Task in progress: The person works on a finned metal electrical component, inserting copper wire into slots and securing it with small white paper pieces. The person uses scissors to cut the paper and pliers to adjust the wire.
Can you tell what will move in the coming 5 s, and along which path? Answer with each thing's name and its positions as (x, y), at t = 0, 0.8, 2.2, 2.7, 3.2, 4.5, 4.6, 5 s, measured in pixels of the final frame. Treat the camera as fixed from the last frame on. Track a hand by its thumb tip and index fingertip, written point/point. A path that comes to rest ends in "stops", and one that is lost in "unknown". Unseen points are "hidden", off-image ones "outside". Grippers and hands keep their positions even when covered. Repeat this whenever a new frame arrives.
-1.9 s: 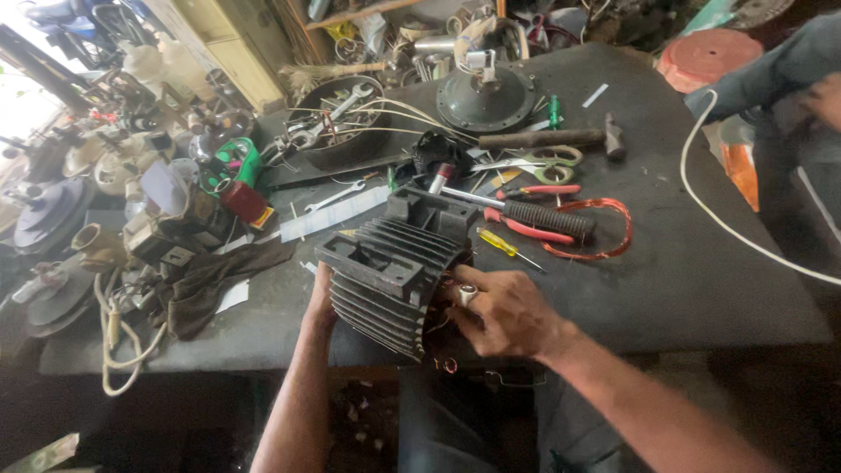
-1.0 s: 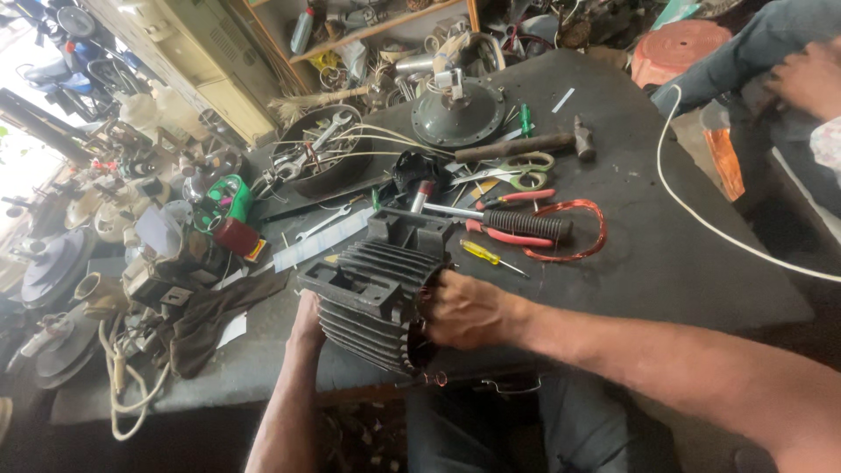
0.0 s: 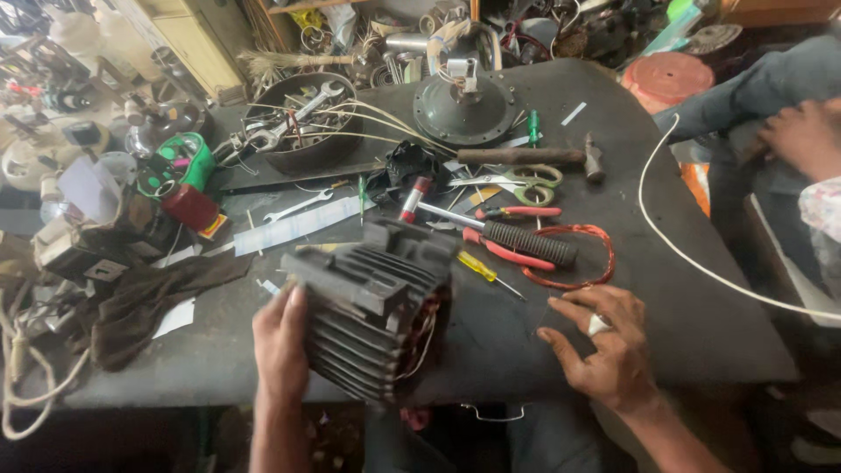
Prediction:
finned metal motor housing with copper windings: (371, 313) (415, 287) (376, 297) (376, 289) (383, 291) (372, 286) stops
left hand: (302, 288)/(326, 277) (378, 231)/(378, 239) (326, 264)/(330, 255) (330, 244)/(342, 243) (327, 248)/(337, 249) (331, 243)/(342, 238) stops
right hand: (542, 332)/(557, 302) (557, 336)/(563, 322) (442, 364)/(430, 355) (433, 359)/(420, 348) (464, 376)/(467, 359) (432, 373)/(437, 343) (431, 372)/(434, 345) (425, 372)/(436, 334)

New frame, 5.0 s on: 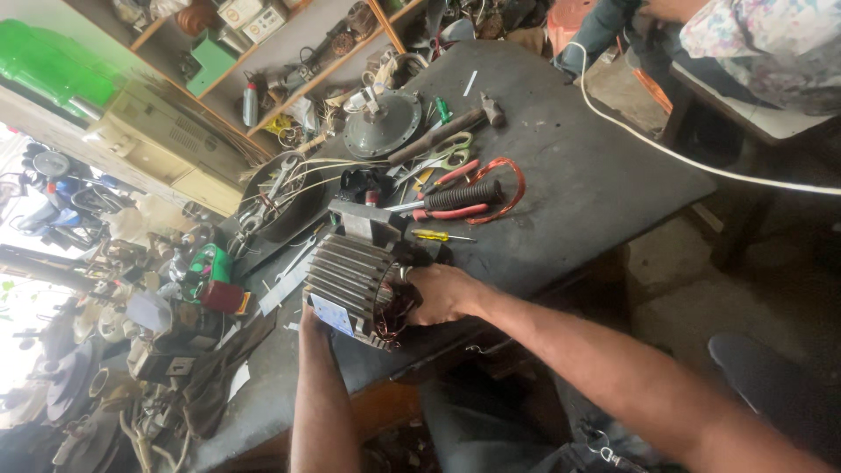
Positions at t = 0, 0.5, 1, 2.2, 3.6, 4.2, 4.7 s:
finned metal motor housing with copper windings: (357, 279) (361, 279) (360, 277) (364, 281) (364, 283) (367, 300) (370, 304)
left hand: (325, 271)/(333, 262) (325, 276)/(333, 269) (321, 268)/(336, 264) (327, 278)/(337, 269) (328, 285)/(337, 273) (324, 302)/(332, 292) (326, 301)/(335, 298)
right hand: (409, 318)/(413, 290) (411, 328)/(401, 293) (406, 327)/(410, 291) (413, 322)/(412, 298) (426, 320)/(409, 291) (424, 309)/(404, 293) (422, 292)/(405, 289)

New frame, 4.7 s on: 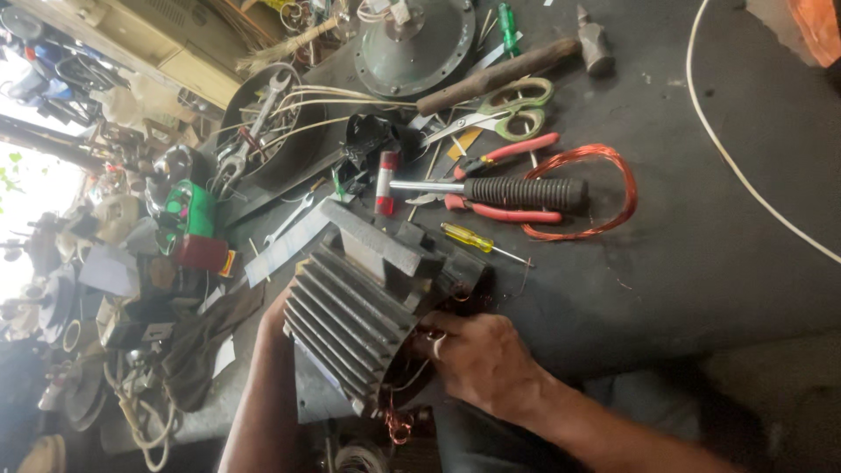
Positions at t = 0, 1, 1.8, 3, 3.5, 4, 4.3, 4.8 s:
finned metal motor housing with copper windings: (368, 307) (382, 288) (382, 285) (420, 276) (422, 268) (367, 290) (367, 288) (369, 283)
left hand: (318, 272)/(329, 266) (350, 272)/(359, 263) (331, 251)/(352, 246) (359, 283)/(356, 239) (375, 262)/(376, 240) (333, 269)/(336, 246) (326, 259)/(333, 242) (321, 245)/(336, 235)
right hand: (438, 350)/(414, 342) (422, 368)/(404, 352) (426, 366)/(402, 353) (455, 350)/(458, 328) (429, 368)/(437, 342) (405, 370)/(403, 339) (407, 377)/(399, 335) (410, 381)/(412, 346)

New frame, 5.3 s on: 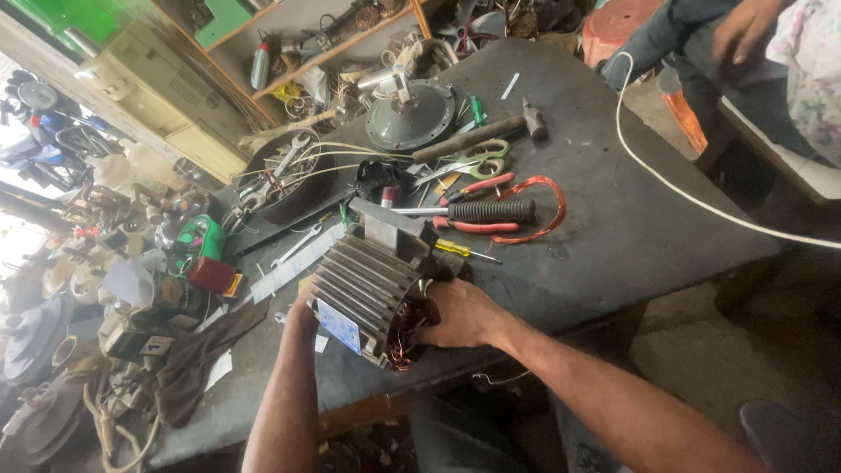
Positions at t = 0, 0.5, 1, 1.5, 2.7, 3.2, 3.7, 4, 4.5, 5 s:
left hand: (331, 268)/(340, 264) (347, 291)/(352, 271) (345, 303)/(341, 273) (326, 284)/(335, 280) (335, 279)/(342, 269) (325, 284)/(335, 284) (331, 281)/(339, 283) (336, 280)/(345, 280) (338, 282)/(347, 280) (336, 277)/(346, 270)
right hand: (420, 335)/(417, 306) (409, 328)/(401, 318) (413, 316)/(404, 308) (415, 316)/(408, 307) (430, 320)/(407, 305) (432, 316)/(415, 308) (425, 314)/(408, 302) (430, 320)/(410, 304) (429, 320)/(410, 305) (424, 347)/(418, 326)

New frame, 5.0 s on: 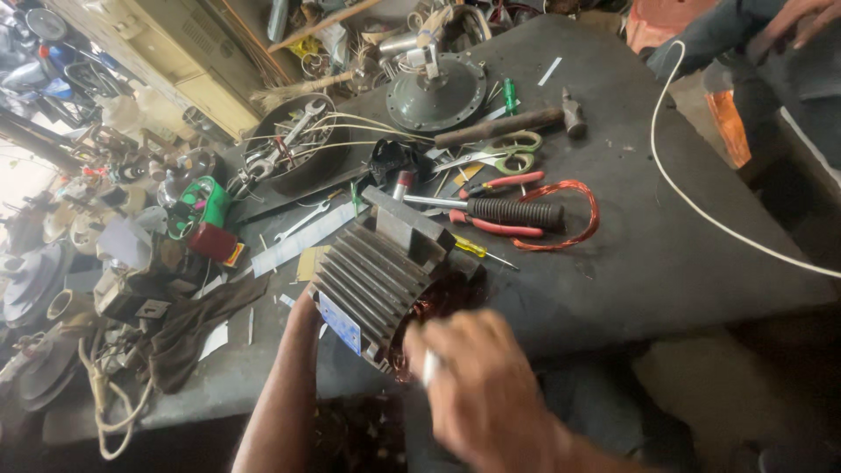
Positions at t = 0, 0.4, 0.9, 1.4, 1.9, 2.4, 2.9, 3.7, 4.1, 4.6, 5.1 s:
left hand: (341, 263)/(352, 256) (339, 260)/(350, 254) (346, 264)/(355, 255) (345, 263)/(358, 260) (338, 263)/(349, 258) (339, 267)/(347, 272) (342, 271)/(353, 271) (358, 256)/(369, 251) (365, 256)/(375, 255) (370, 261)/(380, 262) (278, 339)/(274, 335)
right hand: (434, 375)/(428, 350) (436, 335)/(436, 331) (441, 335)/(423, 312) (437, 343)/(411, 322) (441, 335)/(414, 314) (444, 335)/(419, 319) (444, 341)/(421, 308) (434, 342)/(424, 336) (424, 350)/(420, 341) (418, 354)/(419, 338) (483, 161)/(477, 148)

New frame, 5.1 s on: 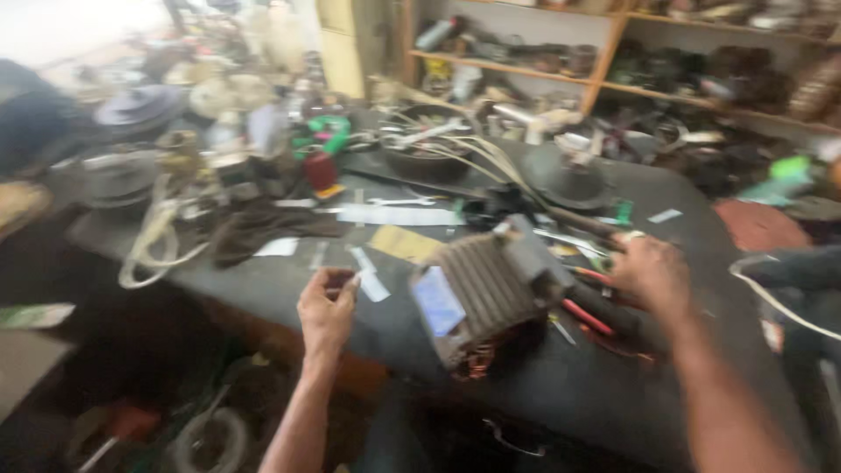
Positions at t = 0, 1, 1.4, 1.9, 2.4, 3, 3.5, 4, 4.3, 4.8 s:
green-handled scissors: (594, 247) (694, 344) (449, 409) (403, 365) (402, 355) (404, 367) (370, 321) (372, 326) (356, 343) (365, 348)
small white insulation paper piece: (373, 285) (373, 285) (364, 265) (355, 271) (354, 274) (358, 277) (323, 278) (249, 287) (284, 290) (293, 298)
left hand: (353, 281)/(349, 276) (384, 300)/(358, 267) (368, 284)/(361, 278) (346, 280)/(344, 270) (348, 281)/(347, 274) (346, 273)/(344, 261) (309, 272)/(301, 255) (233, 297)/(233, 288) (269, 301)/(263, 295) (285, 306)/(279, 301)
right hand: (612, 252)/(609, 239) (654, 364)/(635, 374) (457, 420)/(440, 441) (371, 390)/(383, 386) (370, 383)/(378, 376) (374, 383)/(383, 389) (345, 352)/(375, 347) (338, 348)/(366, 335) (332, 377)/(352, 361) (343, 376)/(359, 368)

